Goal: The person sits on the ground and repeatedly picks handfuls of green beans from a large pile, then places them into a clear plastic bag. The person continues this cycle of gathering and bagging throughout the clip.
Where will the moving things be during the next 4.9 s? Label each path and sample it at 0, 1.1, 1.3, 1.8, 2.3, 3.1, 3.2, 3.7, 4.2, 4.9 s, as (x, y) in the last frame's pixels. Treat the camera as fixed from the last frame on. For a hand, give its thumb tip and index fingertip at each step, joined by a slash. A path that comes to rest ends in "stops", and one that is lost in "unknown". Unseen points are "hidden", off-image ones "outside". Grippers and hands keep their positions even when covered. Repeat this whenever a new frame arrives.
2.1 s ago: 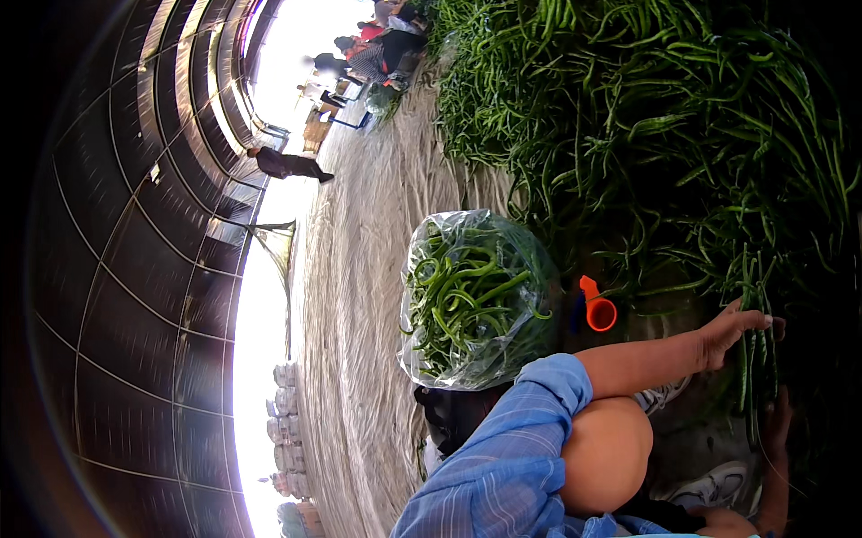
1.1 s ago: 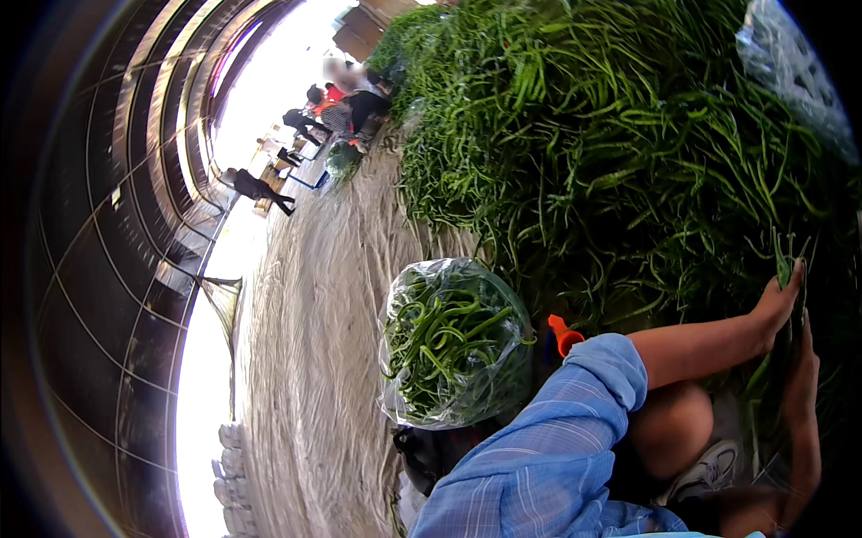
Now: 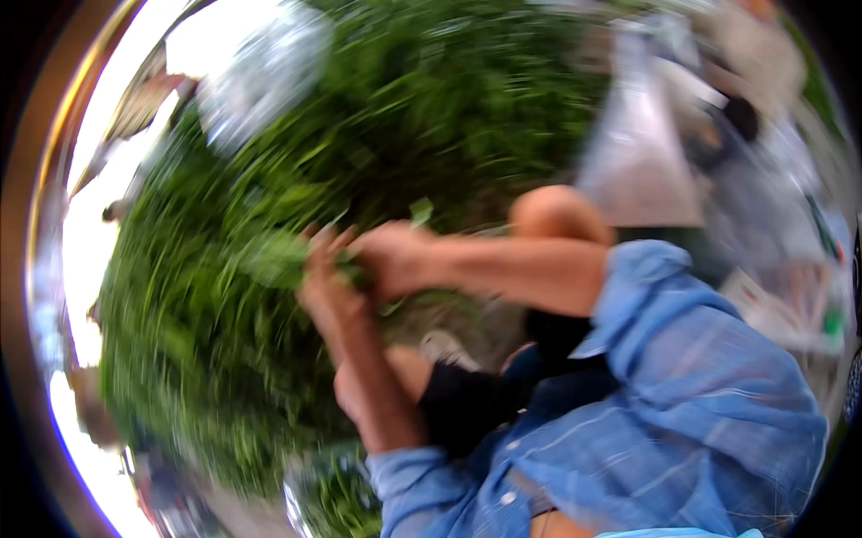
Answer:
small bunch of long green pods: (307, 262) (794, 226) (757, 226) (659, 253) (735, 222) (654, 258) (648, 263) (634, 250) stops
clear plastic bag with white paper sheets: (653, 182) (701, 235) (686, 230) (677, 230) (684, 237) (675, 226) (669, 226) (652, 222) stops
left hand: (317, 237)/(319, 227) (699, 203)/(721, 196) (652, 185)/(664, 189) (653, 172)/(653, 178) (653, 176)/(653, 181) (650, 176)/(653, 178) (642, 166)/(650, 162) (476, 331)/(482, 321) (485, 360)/(490, 349) (490, 371)/(495, 361)
right hand: (380, 304)/(374, 273) (815, 249)/(809, 219) (767, 247)/(758, 226) (650, 239)/(642, 217) (736, 247)/(722, 217) (625, 257)/(617, 249) (620, 251)/(614, 248) (605, 230)/(601, 231) (606, 225)/(602, 206) (630, 205)/(638, 222)

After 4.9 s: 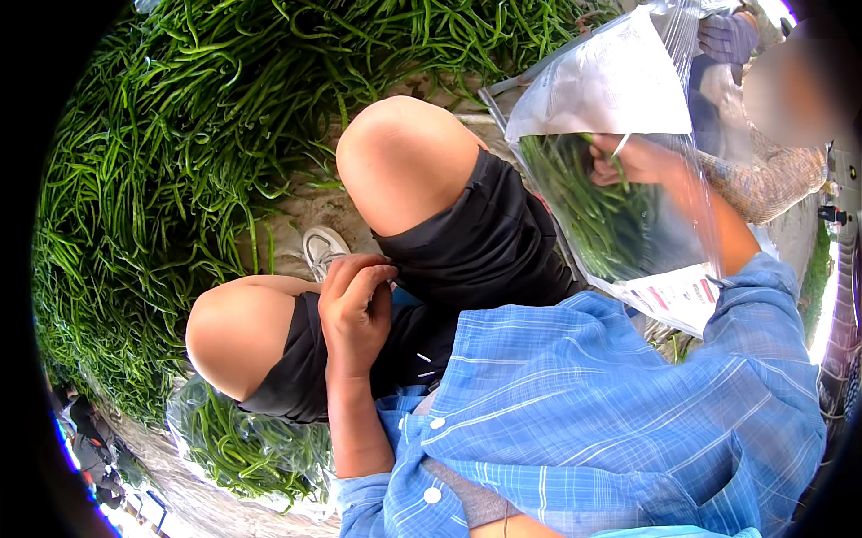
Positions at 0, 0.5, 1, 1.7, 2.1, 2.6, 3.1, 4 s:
left hand: (380, 283)/(389, 272) (383, 283)/(391, 273) (383, 282)/(394, 271) (397, 274)/(402, 262) (395, 276)/(399, 264) (399, 267)/(400, 262) (399, 270)/(398, 262) (408, 277)/(416, 265)
right hand: (597, 137)/(599, 158) (574, 171)/(576, 152) (565, 178)/(552, 143) (559, 188)/(565, 157) (561, 186)/(553, 171) (552, 171)/(553, 161) (567, 187)/(563, 169) (659, 183)/(643, 167)

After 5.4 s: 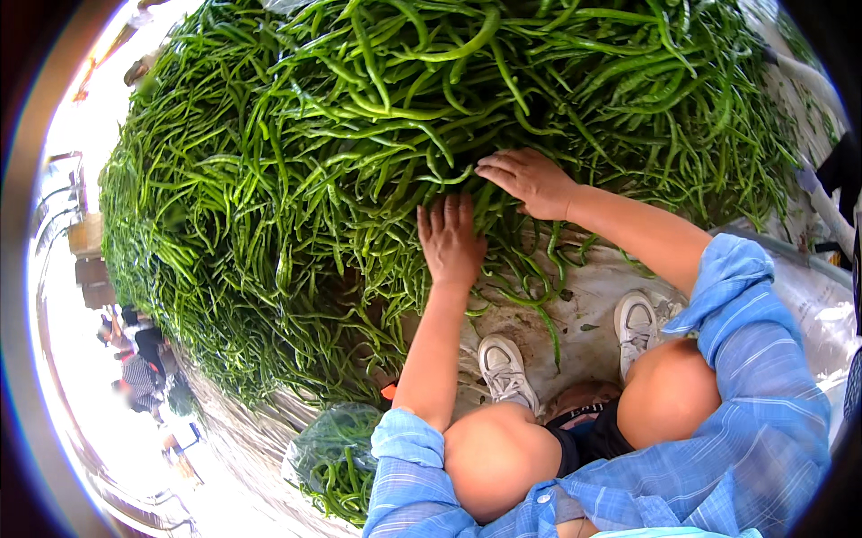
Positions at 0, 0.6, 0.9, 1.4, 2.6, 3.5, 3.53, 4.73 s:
left hand: (480, 234)/(465, 193) (487, 230)/(478, 197) (408, 260)/(394, 240) (309, 265)/(290, 260) (292, 239)/(247, 224) (305, 229)/(266, 220) (303, 230)/(264, 220) (307, 228)/(274, 220)
right hand: (522, 198)/(482, 171) (501, 192)/(477, 178) (517, 187)/(491, 173) (545, 191)/(517, 168) (543, 189)/(518, 162) (541, 198)/(513, 169) stops

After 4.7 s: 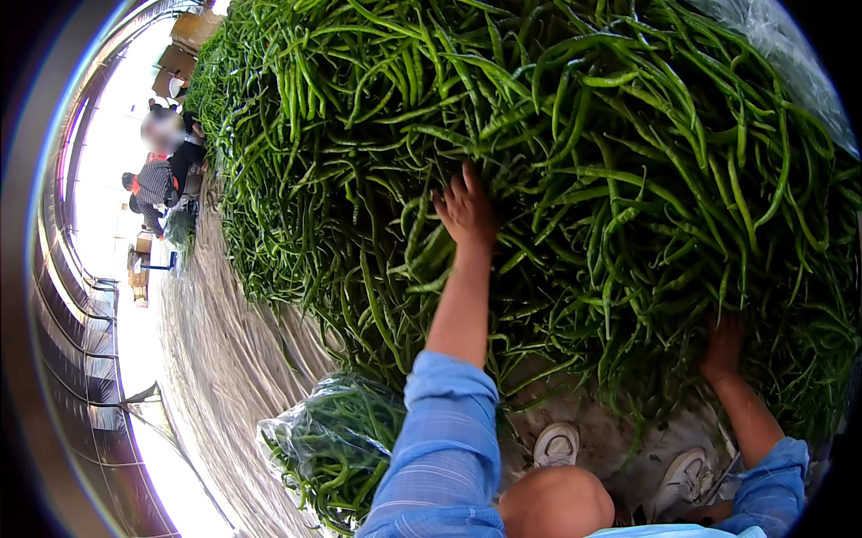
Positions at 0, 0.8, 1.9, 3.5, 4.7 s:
large bunch of long green pods: hidden hidden (386, 118) hidden outside
left hand: (491, 199)/(466, 162) (497, 218)/(477, 175) (439, 94)/(356, 79) unknown

